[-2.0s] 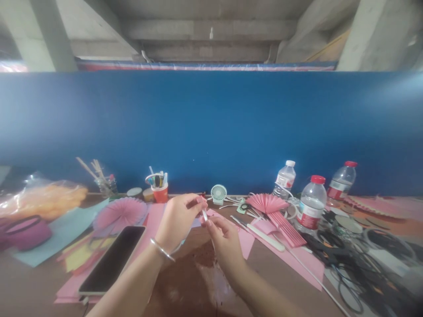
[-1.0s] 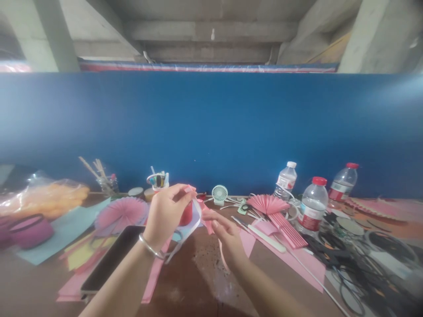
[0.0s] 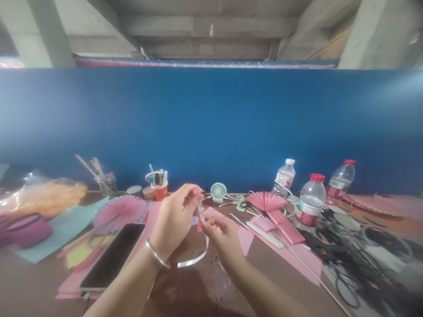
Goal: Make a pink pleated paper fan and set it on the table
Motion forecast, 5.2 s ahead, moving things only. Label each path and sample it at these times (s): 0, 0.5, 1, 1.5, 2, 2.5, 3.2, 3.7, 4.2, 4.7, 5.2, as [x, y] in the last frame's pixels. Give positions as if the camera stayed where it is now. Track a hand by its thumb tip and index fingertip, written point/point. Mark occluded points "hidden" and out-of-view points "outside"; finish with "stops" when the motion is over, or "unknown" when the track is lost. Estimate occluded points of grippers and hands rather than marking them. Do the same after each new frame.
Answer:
pink pleated paper fan: [200, 216] [200, 211] [213, 209] [204, 212] [203, 208] [204, 208] [209, 206] [207, 204] [220, 210] [204, 193] [205, 194]
left hand: [199, 195]/[202, 196] [198, 194]/[202, 197] [211, 212]/[214, 211] [207, 204]/[208, 210] [205, 200]/[205, 207] [206, 201]/[209, 206] [208, 203]/[211, 203] [208, 202]/[209, 200] [212, 206]/[215, 212] [203, 198]/[203, 203] [204, 199]/[205, 201]
right hand: [204, 223]/[205, 234] [203, 223]/[207, 235] [209, 220]/[208, 229] [206, 223]/[202, 225] [205, 223]/[201, 232] [206, 222]/[202, 232] [208, 218]/[205, 229] [207, 221]/[204, 234] [211, 216]/[207, 225] [208, 219]/[205, 235] [208, 218]/[206, 234]

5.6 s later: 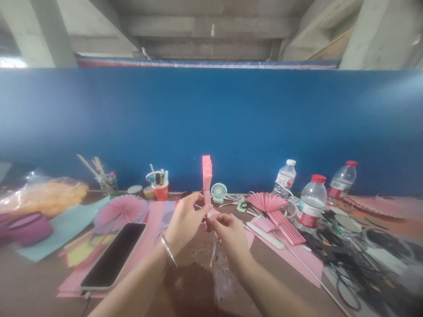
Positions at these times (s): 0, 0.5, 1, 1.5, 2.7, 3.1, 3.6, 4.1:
pink pleated paper fan: [208, 191] [195, 182] [196, 179] [190, 175] [194, 247] [206, 294] [200, 298] [204, 275]
long white double-sided tape strip: [213, 229] [207, 222] [208, 218] [209, 210] [213, 215] [214, 247] [206, 252] [209, 250]
white craft knife: [266, 235] [266, 235] [266, 235] [266, 235] [249, 198] [237, 202] [249, 236] [259, 245]
left hand: [211, 205]/[212, 211] [202, 197]/[203, 200] [206, 197]/[207, 198] [208, 200]/[208, 201] [208, 216]/[217, 217] [211, 257]/[218, 253] [205, 269]/[209, 264] [202, 271]/[208, 250]
right hand: [211, 216]/[209, 230] [208, 219]/[209, 228] [208, 216]/[207, 223] [212, 212]/[211, 221] [252, 207]/[248, 208] [241, 209]/[235, 206] [236, 230]/[236, 230] [239, 234]/[240, 238]

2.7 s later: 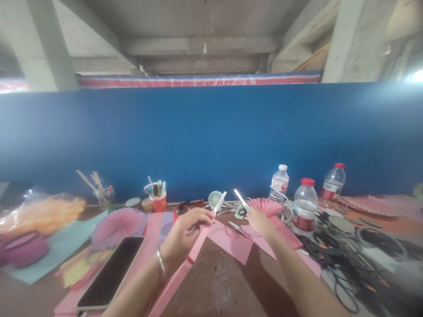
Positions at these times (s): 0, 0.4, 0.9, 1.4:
pink pleated paper fan: [191, 257] [206, 306] [200, 312] [204, 288]
long white double-sided tape strip: [209, 224] [212, 257] [205, 264] [208, 262]
white craft knife: [246, 205] [233, 209] [246, 243] [257, 252]
left hand: [204, 225]/[212, 226] [210, 267]/[217, 263] [204, 281]/[209, 276] [202, 283]/[208, 261]
right hand: [249, 214]/[246, 215] [238, 217]/[232, 214] [234, 238]/[234, 238] [237, 242]/[238, 246]

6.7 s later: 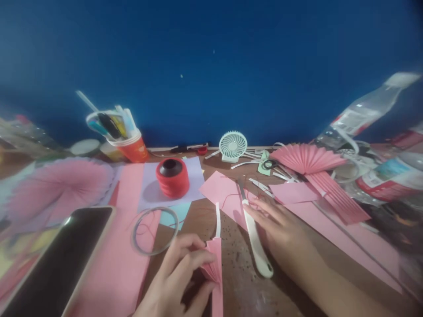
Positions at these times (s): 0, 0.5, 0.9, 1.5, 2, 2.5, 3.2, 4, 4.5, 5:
pink pleated paper fan: [215, 280] [217, 307] [207, 293] [192, 279] [188, 280] [185, 283] [189, 308] [243, 235] [239, 267] [244, 264]
short white tape offcut: [218, 220] [223, 219] [218, 223] [212, 227] [208, 230] [207, 242] [206, 263] stops
left hand: [200, 273]/[210, 263] [195, 308]/[220, 316] [207, 313]/[201, 250] [206, 264]/[211, 260] [189, 246]/[207, 262] [185, 243]/[207, 261] [208, 273]/[219, 289] [199, 256]/[197, 251] [192, 261]/[190, 250] [193, 263]/[191, 242]
right hand: [268, 226]/[247, 212] [222, 244]/[225, 252] [219, 238]/[221, 246] [241, 214]/[238, 214] [229, 234]/[219, 236] [220, 261]/[218, 260] [204, 258]/[207, 258] [233, 258]/[219, 253] [217, 284]/[197, 273] [212, 274]/[196, 276]

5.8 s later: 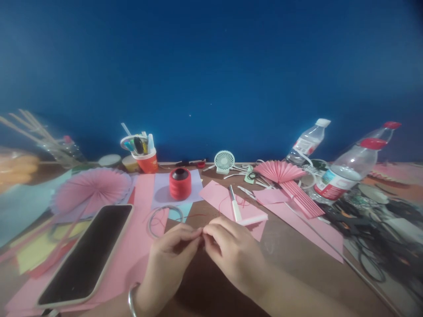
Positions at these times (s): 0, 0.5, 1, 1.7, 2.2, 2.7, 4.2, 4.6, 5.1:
pink pleated paper fan: [233, 225] [234, 228] [234, 233] [218, 205] [214, 200] [216, 202] [217, 196] [218, 195] [218, 192]
left hand: [199, 241]/[202, 240] [200, 241]/[202, 239] [200, 238]/[201, 237] [182, 216]/[177, 214] [178, 213]/[174, 210] [178, 214]/[175, 210] [214, 209]/[214, 207] stops
right hand: [210, 233]/[206, 242] [212, 233]/[207, 242] [214, 232]/[209, 240] [304, 168]/[315, 170] unknown

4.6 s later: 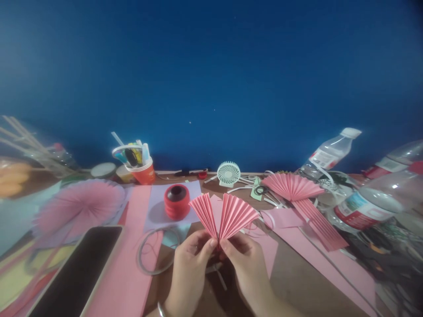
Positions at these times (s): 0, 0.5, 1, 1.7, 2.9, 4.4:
pink pleated paper fan: [221, 220] [221, 217] [222, 216] [222, 216] [224, 222] [234, 238]
left hand: [216, 239]/[217, 236] [215, 240]/[218, 237] [216, 241]/[218, 235] [215, 241]/[219, 239] [215, 242]/[222, 249] [224, 253]/[225, 276]
right hand: [222, 240]/[218, 240] [222, 241]/[216, 240] [222, 240]/[218, 243] [221, 240]/[218, 245] [218, 248]/[222, 238] [228, 248]/[228, 274]

